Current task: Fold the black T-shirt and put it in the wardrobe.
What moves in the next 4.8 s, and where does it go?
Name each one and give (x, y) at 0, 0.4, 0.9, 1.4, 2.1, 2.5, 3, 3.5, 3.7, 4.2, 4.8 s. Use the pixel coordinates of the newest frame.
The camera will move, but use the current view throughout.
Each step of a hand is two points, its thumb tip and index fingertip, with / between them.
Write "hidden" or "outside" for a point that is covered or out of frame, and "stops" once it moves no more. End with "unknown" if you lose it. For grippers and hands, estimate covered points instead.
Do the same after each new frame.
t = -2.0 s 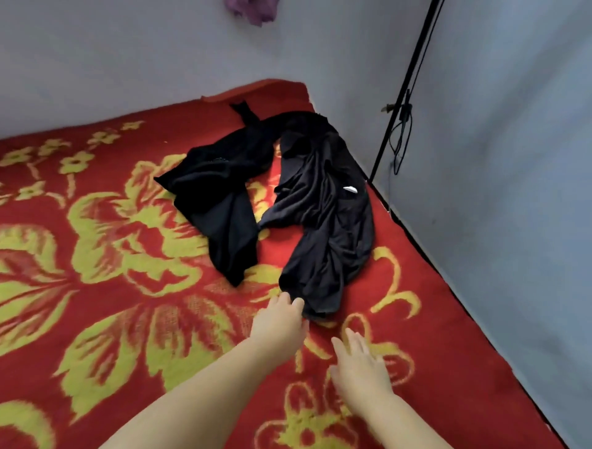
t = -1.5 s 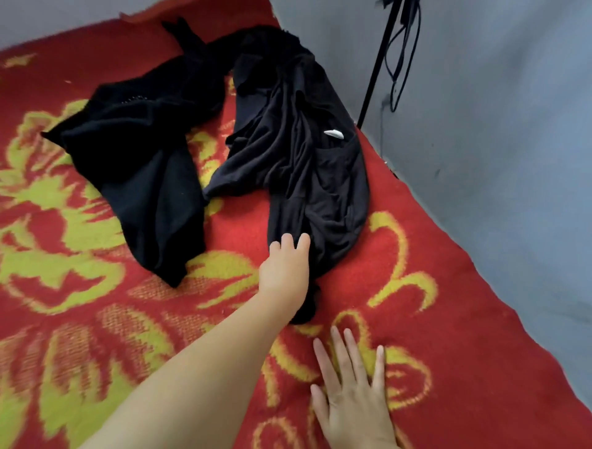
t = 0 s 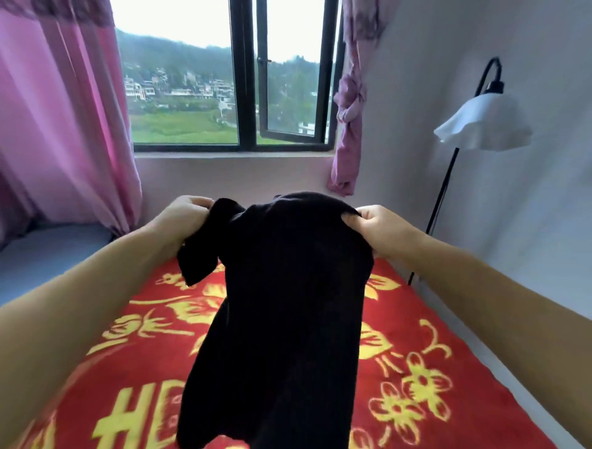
black T-shirt: (287, 315) (309, 323) (304, 281) (296, 281) (297, 292) (295, 286) (305, 260) (294, 270) (273, 261) (269, 246) (263, 269)
left hand: (217, 217)/(229, 216) (320, 249)/(302, 188) (258, 190)/(272, 196) (195, 177)/(214, 170) (180, 195)/(201, 210) (228, 192)/(227, 201) (285, 166)/(275, 129) (303, 141)/(303, 139) (286, 121)/(285, 117) (223, 135)/(218, 136) (205, 179)/(194, 186)
right hand: (341, 212)/(340, 234) (311, 198)/(300, 175) (332, 182)/(348, 176) (383, 167)/(365, 170) (408, 242)/(381, 238) (349, 176)/(354, 198) (312, 179)/(281, 153) (326, 217)/(313, 202) (328, 252)/(325, 256) (366, 206)/(361, 199) (380, 233)/(376, 237)

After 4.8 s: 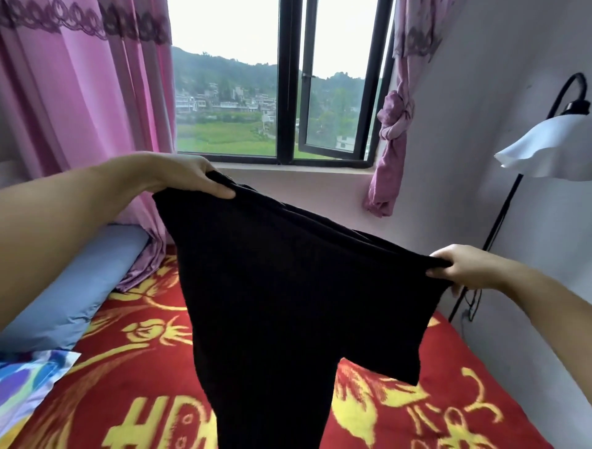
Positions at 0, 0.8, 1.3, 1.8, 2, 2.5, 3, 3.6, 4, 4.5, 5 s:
black T-shirt: (287, 301) (299, 329) outside outside (276, 442) (276, 436) outside outside outside outside (264, 434)
left hand: (233, 200)/(222, 205) (287, 364)/(294, 357) outside outside outside outside outside outside outside outside (258, 422)/(252, 402)
right hand: (427, 273)/(422, 278) (409, 325)/(387, 318) (374, 428)/(354, 423) outside outside outside outside outside outside outside (264, 421)/(262, 402)

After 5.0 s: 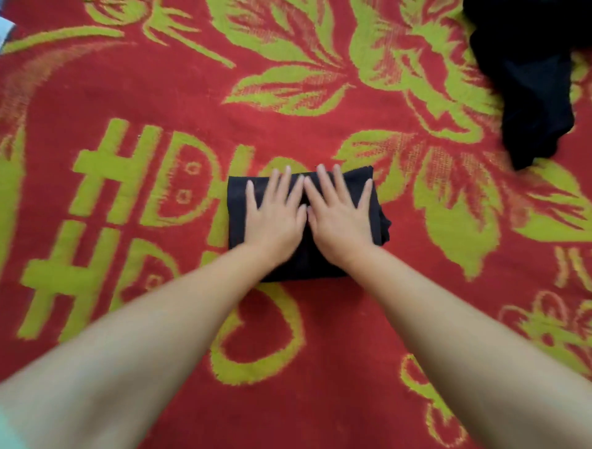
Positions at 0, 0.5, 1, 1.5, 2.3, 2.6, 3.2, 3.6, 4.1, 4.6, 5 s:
black T-shirt: (307, 222) (305, 221) (293, 220) hidden hidden hidden hidden outside outside outside outside
left hand: (300, 205)/(294, 173) (284, 273)/(279, 224) (251, 248)/(283, 205) outside unknown
right hand: (310, 206)/(312, 177) (332, 271)/(319, 226) (340, 242)/(308, 205) outside unknown

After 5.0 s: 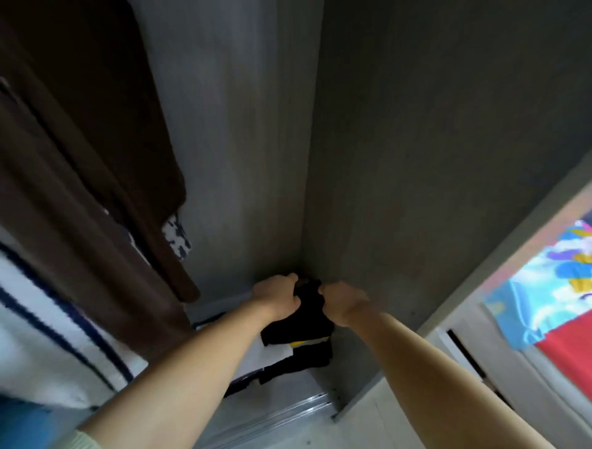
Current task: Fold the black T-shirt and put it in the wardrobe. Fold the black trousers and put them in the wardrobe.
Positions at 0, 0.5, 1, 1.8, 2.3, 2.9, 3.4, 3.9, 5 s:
left hand: (297, 293)/(294, 279) (372, 336)/(361, 333) outside unknown
right hand: (328, 296)/(320, 290) (466, 355)/(457, 341) unknown

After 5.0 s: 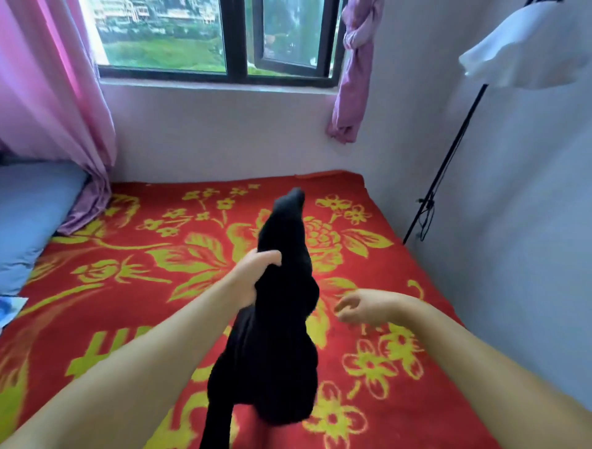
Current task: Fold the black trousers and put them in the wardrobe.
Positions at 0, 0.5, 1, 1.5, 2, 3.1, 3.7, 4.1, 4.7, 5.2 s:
black long-sleeved top with studs: (276, 324) (313, 282) (355, 295) (330, 260) (323, 267) (321, 251) (312, 262) (308, 247) (307, 254) (287, 214)
left hand: (282, 267)/(283, 263) (286, 255)/(285, 240) (389, 227)/(375, 208) (296, 178)/(293, 194) (270, 187)/(267, 187) (328, 151)/(339, 99) (352, 146)/(359, 138) (292, 137)/(298, 132) (267, 190)/(275, 190) (233, 168)/(246, 161)
right hand: (336, 315)/(330, 306) (358, 222)/(348, 210) (349, 182)/(343, 198) (404, 140)/(406, 151) (420, 182)/(428, 193) (348, 164)/(320, 124) (354, 235)/(344, 216) (375, 243)/(368, 237) (390, 253)/(392, 250) (368, 222)/(361, 203)

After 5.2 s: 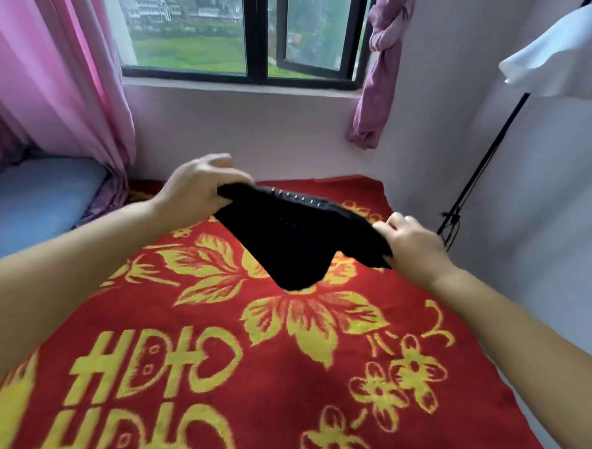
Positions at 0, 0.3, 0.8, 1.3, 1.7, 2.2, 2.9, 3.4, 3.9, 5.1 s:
black long-sleeved top with studs: (296, 231) (263, 370) (261, 373) (262, 370) (256, 378) (247, 374) (245, 360) (248, 389) (256, 375) (250, 402)
left hand: (235, 188)/(250, 181) outside/(194, 417) (307, 416)/(310, 385) (301, 397)/(308, 381) outside/(298, 409) (283, 415)/(295, 392) (199, 420)/(184, 396) outside (220, 364)/(227, 365) (209, 436)/(231, 438)
right hand: (383, 249)/(376, 227) (323, 422)/(309, 386) (365, 355)/(360, 354) (374, 314)/(374, 311) (385, 342)/(386, 344) (333, 297)/(337, 292) outside/(225, 414) outside (286, 355)/(282, 340) (279, 434)/(259, 429)

